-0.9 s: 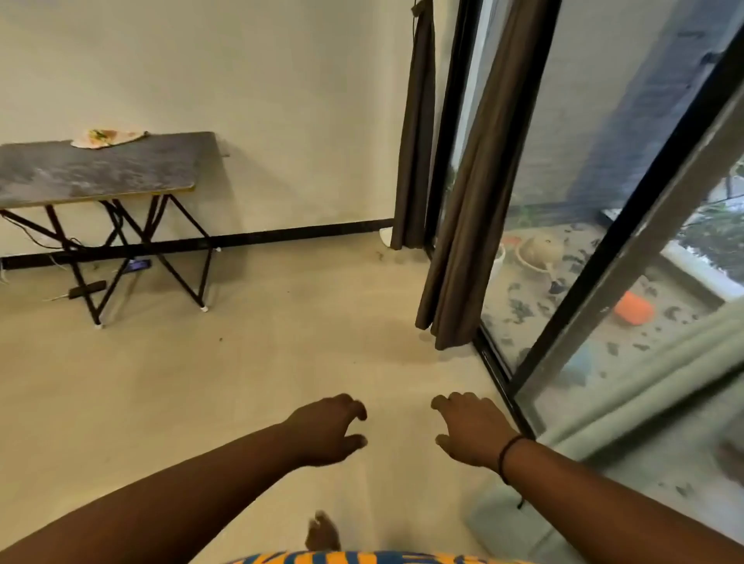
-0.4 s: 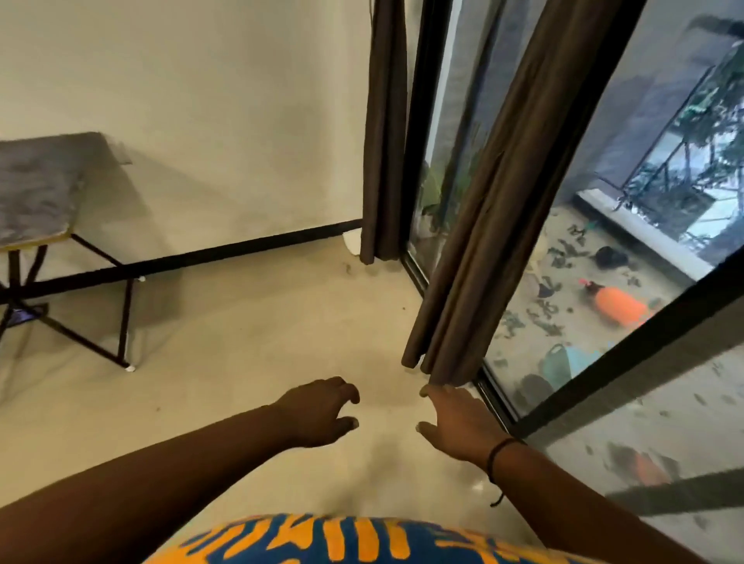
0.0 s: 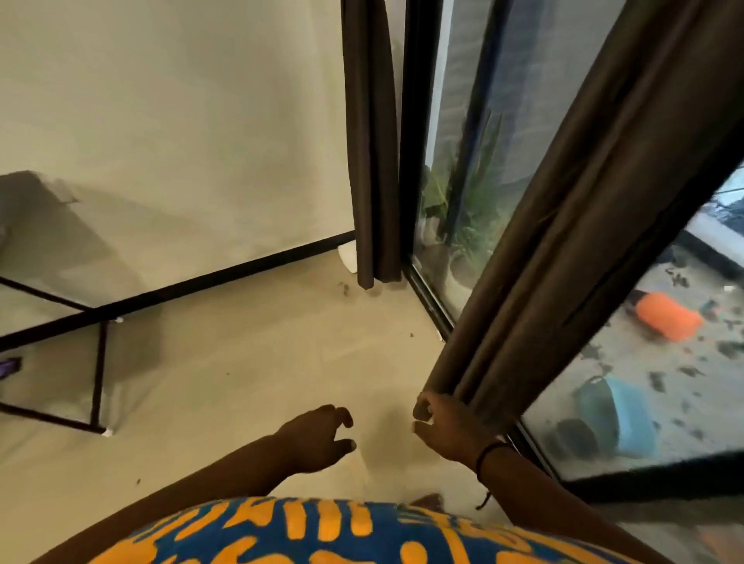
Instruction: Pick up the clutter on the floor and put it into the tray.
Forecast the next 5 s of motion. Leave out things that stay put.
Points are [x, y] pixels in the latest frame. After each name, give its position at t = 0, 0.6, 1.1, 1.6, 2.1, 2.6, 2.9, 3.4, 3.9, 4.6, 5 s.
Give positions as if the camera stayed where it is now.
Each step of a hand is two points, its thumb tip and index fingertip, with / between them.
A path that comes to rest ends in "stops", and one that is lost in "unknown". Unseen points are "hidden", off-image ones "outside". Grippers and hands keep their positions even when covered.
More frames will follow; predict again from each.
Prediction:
small white battery: hidden [439, 327] [439, 327] [439, 327] [440, 333] [434, 344] [404, 351] [395, 305] [375, 372] hidden hidden
small white battery: hidden [454, 355] [454, 355] [454, 355] [453, 352] [442, 347] [434, 343] [416, 333] [396, 413] hidden hidden
left hand: [357, 441]/[351, 420] [389, 293]/[387, 291] [417, 272]/[412, 272] [420, 328]/[416, 328] [430, 332]/[440, 335] [429, 344]/[434, 342] [400, 358]/[396, 354] [391, 320]/[388, 315] [366, 387]/[383, 381] unknown
right hand: [411, 424]/[418, 399] [427, 312]/[454, 297] [457, 320]/[461, 324] [449, 362]/[450, 363] [455, 360]/[455, 359] [450, 367]/[450, 365] [417, 382]/[421, 382] [406, 339]/[411, 339] [375, 417]/[383, 420] unknown

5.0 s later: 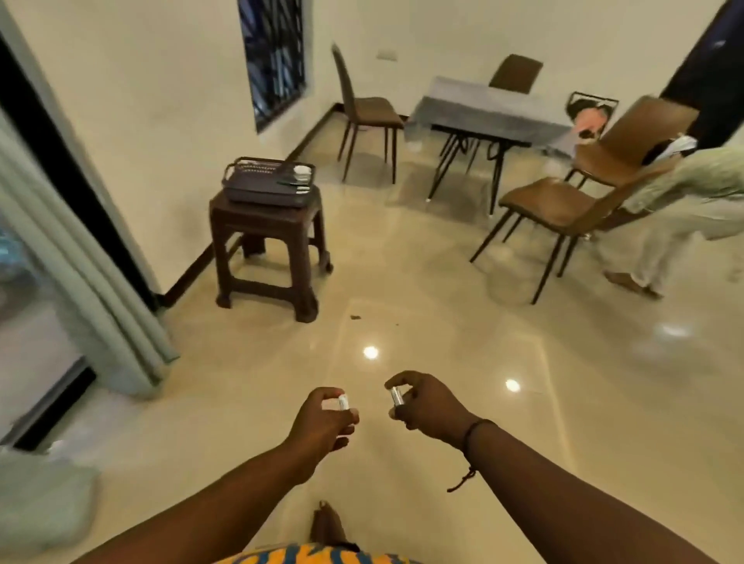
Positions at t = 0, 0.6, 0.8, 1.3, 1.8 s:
small white battery: [344, 402] [398, 212] [369, 190] [314, 154] [286, 142]
small white battery: [396, 397] [445, 212] [428, 182] [351, 143] [305, 138]
left hand: [359, 415]/[347, 395] [402, 235]/[394, 230] [371, 208]/[365, 210] [317, 176]/[315, 172] [291, 165]/[283, 168]
right hand: [394, 415]/[387, 393] [437, 246]/[436, 236] [421, 213]/[418, 206] [352, 171]/[344, 169] [308, 160]/[300, 163]

